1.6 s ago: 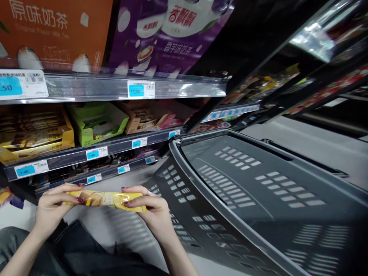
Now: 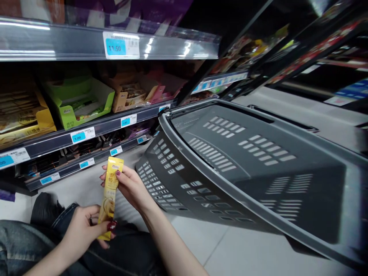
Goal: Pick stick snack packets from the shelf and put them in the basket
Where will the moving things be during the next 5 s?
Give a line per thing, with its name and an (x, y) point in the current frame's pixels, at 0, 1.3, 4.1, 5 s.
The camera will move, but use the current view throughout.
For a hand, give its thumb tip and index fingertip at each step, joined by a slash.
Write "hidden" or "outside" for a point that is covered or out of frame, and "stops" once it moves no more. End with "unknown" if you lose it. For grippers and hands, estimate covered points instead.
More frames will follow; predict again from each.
yellow stick snack packet: hidden hidden (36, 159) (94, 226)
left hand: (115, 222)/(112, 223) (106, 220)/(119, 232) (16, 197)/(29, 193) (100, 245)/(102, 238)
right hand: (116, 171)/(105, 169) (112, 174)/(105, 181) (91, 255)/(84, 227) (100, 192)/(93, 200)

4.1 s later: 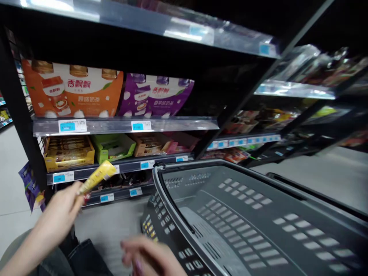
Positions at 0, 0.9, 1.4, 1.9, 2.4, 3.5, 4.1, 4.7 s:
yellow stick snack packet: (95, 179) (118, 248) (120, 252) (118, 258) (119, 252) (122, 237) stops
left hand: (86, 197)/(87, 199) (122, 268)/(123, 265) (124, 270)/(126, 270) (126, 266)/(128, 266) (126, 270)/(127, 268) (125, 263)/(123, 256) (126, 271)/(126, 259) (118, 247)/(123, 265)
right hand: (128, 237)/(119, 230) (125, 217)/(118, 227) (124, 218)/(119, 228) (124, 217)/(119, 228) (121, 227)/(117, 225) (126, 218)/(124, 211) (128, 215)/(127, 216) (136, 217)/(127, 213)

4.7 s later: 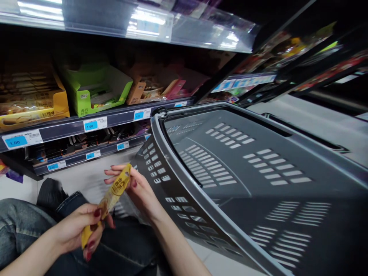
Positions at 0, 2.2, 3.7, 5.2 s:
yellow stick snack packet: hidden (19, 122) (104, 191) (93, 196)
left hand: (104, 209)/(110, 223) (67, 208)/(77, 199) (105, 221)/(105, 219) (52, 197)/(52, 196)
right hand: (126, 179)/(115, 172) (38, 125)/(32, 121) (103, 178)/(103, 178) (123, 199)/(127, 195)

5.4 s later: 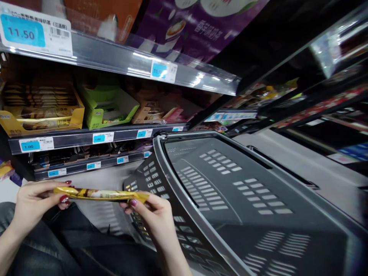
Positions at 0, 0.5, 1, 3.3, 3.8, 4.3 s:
yellow stick snack packet: (101, 195) (99, 191) (58, 252) hidden hidden hidden
yellow stick snack packet: hidden hidden hidden hidden (35, 122) (30, 98)
left hand: (65, 193)/(67, 185) (70, 182)/(70, 179) (100, 202)/(99, 210) (106, 211)/(110, 214) (78, 195)/(89, 191) (105, 201)/(110, 206)
right hand: (129, 199)/(127, 196) (124, 195)/(121, 196) (86, 227)/(85, 238) unknown

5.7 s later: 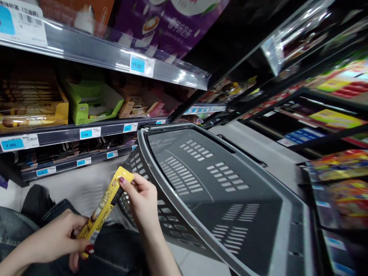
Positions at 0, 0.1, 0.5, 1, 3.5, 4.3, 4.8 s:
yellow stick snack packet: (106, 207) (104, 205) (94, 184) (85, 203) hidden hidden hidden
yellow stick snack packet: hidden hidden hidden hidden hidden (16, 114) (45, 160)
left hand: (94, 244)/(87, 249) (90, 233)/(85, 237) (54, 180)/(54, 198) (35, 213)/(43, 196) (102, 222)/(103, 224) unknown
right hand: (120, 177)/(119, 181) (124, 176)/(124, 179) (121, 182)/(122, 185) (121, 197)/(127, 199) unknown

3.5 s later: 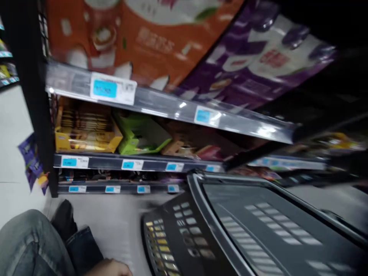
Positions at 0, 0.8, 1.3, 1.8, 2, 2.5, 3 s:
yellow stick snack packet: hidden (77, 136) (110, 194) (146, 251) (153, 269) (147, 236) (134, 245)

